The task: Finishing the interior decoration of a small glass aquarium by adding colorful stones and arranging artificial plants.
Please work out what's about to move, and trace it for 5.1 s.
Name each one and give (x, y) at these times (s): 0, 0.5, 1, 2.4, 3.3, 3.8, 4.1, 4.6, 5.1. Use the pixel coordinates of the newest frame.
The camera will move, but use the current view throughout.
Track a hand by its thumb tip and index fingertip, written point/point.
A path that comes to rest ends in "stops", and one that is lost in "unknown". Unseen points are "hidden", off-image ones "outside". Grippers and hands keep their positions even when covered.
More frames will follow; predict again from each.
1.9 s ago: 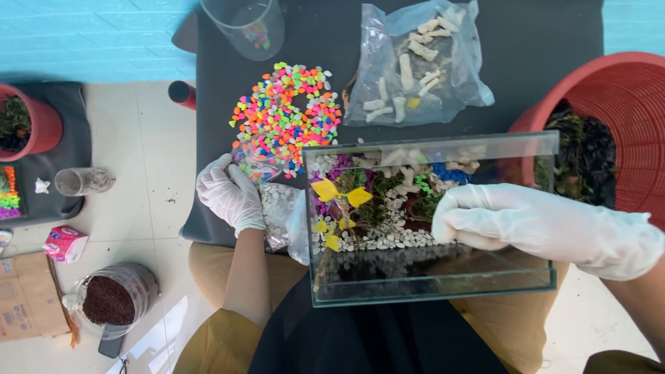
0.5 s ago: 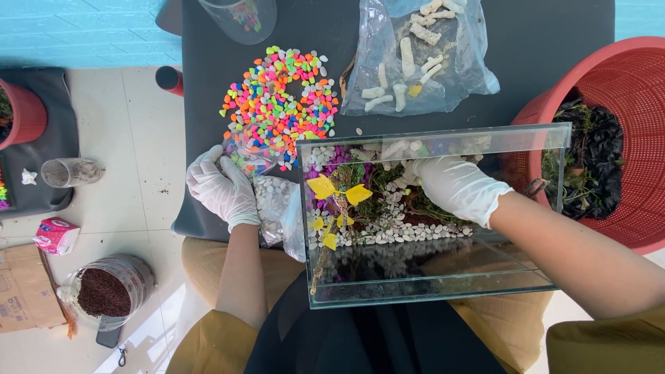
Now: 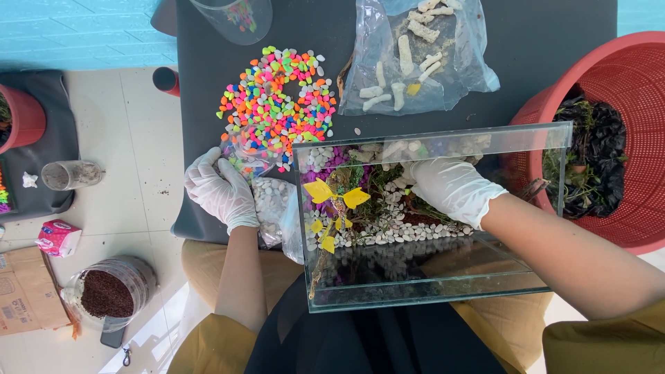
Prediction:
small bunch of green pebbles: hidden hidden hidden hidden hidden (442, 222) (417, 179) hidden hidden
right hand: (407, 197)/(422, 186) (407, 183)/(409, 187) (484, 197)/(458, 185) (289, 100)/(293, 90) (294, 98)/(295, 95) (433, 228)/(427, 232) (421, 187)/(427, 183) (416, 174)/(410, 168) (434, 183)/(405, 172)

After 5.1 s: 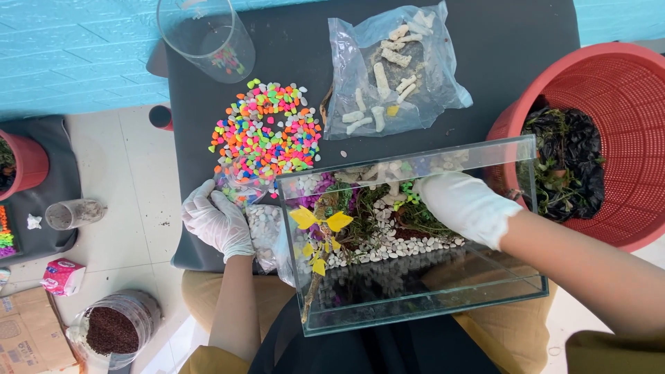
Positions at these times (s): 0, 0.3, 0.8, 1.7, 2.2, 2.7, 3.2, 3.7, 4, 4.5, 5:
right hand: (419, 198)/(391, 189) (431, 174)/(395, 159) (317, 88)/(310, 76) (283, 143)/(280, 135) (277, 139)/(282, 131) (268, 143)/(270, 124) (272, 131)/(278, 120) (286, 125)/(282, 112) (283, 125)/(285, 117) (267, 132)/(272, 121) (267, 127)/(263, 126)

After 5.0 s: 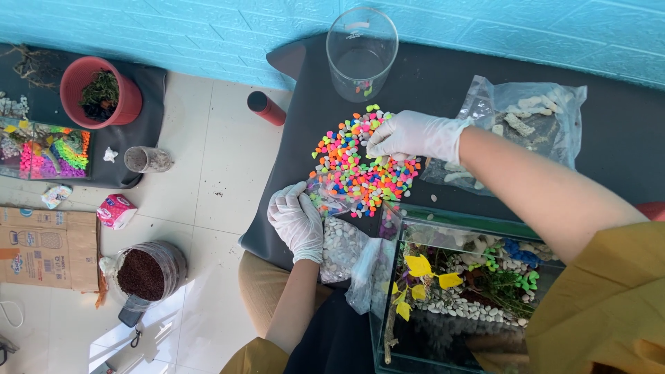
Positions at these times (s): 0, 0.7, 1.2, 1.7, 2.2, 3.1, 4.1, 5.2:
bunch of neon yellow pebbles: (380, 159) (501, 235) outside (526, 319) hidden hidden hidden hidden
right hand: (374, 155)/(367, 152) (503, 222)/(494, 231) (587, 365)/(567, 363) (506, 329)/(502, 328) (498, 298)/(473, 304) (457, 268)/(447, 266) (468, 271)/(452, 274) (408, 114)/(411, 114)

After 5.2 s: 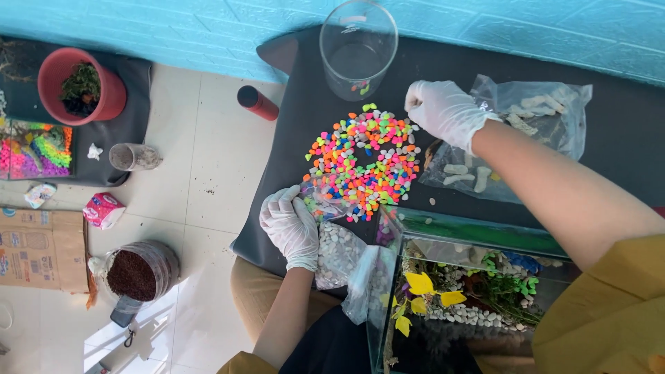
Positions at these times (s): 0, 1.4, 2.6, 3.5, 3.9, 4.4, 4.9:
neon yellow pebble: hidden hidden hidden hidden (505, 320) (479, 312) (479, 312)
right hand: (407, 112)/(410, 113) (414, 132)/(412, 123) (373, 108)/(376, 107) (540, 353)/(515, 366) (500, 327)/(496, 318) (535, 357)/(519, 336) (431, 170)/(410, 164)

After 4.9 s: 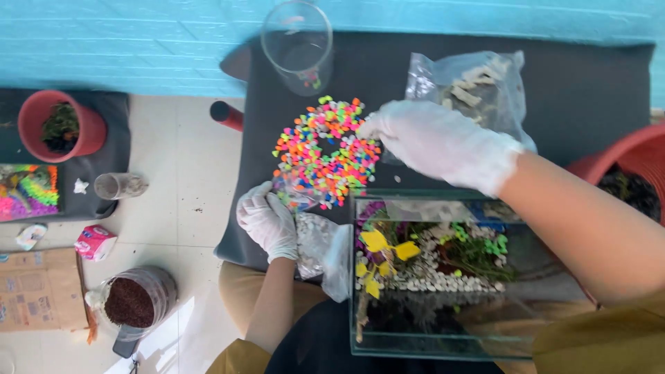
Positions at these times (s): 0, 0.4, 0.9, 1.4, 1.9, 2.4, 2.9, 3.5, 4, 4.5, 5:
small neon yellow pebbles: hidden hidden hidden hidden (352, 144) (459, 290) (396, 285) (394, 276) (401, 280) (396, 275) (396, 275)
right hand: (382, 139)/(365, 139) (332, 156)/(338, 155) (349, 165)/(355, 155) (352, 162)/(351, 147) (349, 156)/(353, 149) (457, 300)/(453, 295) (391, 289)/(400, 281) (390, 286)/(396, 262) (398, 294)/(412, 280) (408, 289)/(421, 276) (442, 183)/(417, 176)

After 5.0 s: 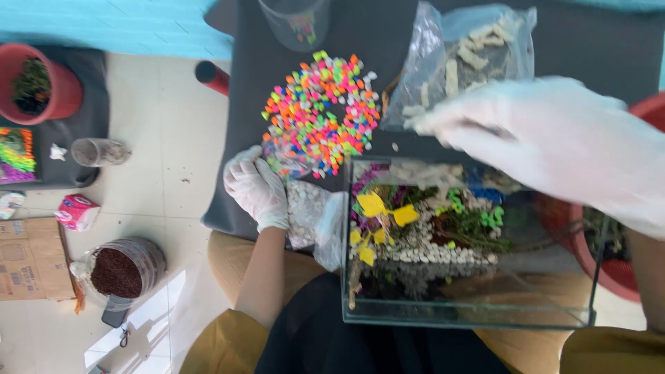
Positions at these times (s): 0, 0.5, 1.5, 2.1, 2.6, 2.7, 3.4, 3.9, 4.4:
right hand: (448, 136)/(420, 130) (341, 111)/(342, 111) (320, 83)/(334, 78) (348, 38)/(338, 47) (323, 81)/(341, 73) (320, 72)/(337, 72) (526, 213)/(519, 235) (481, 269)/(472, 263) (483, 261)/(474, 248)

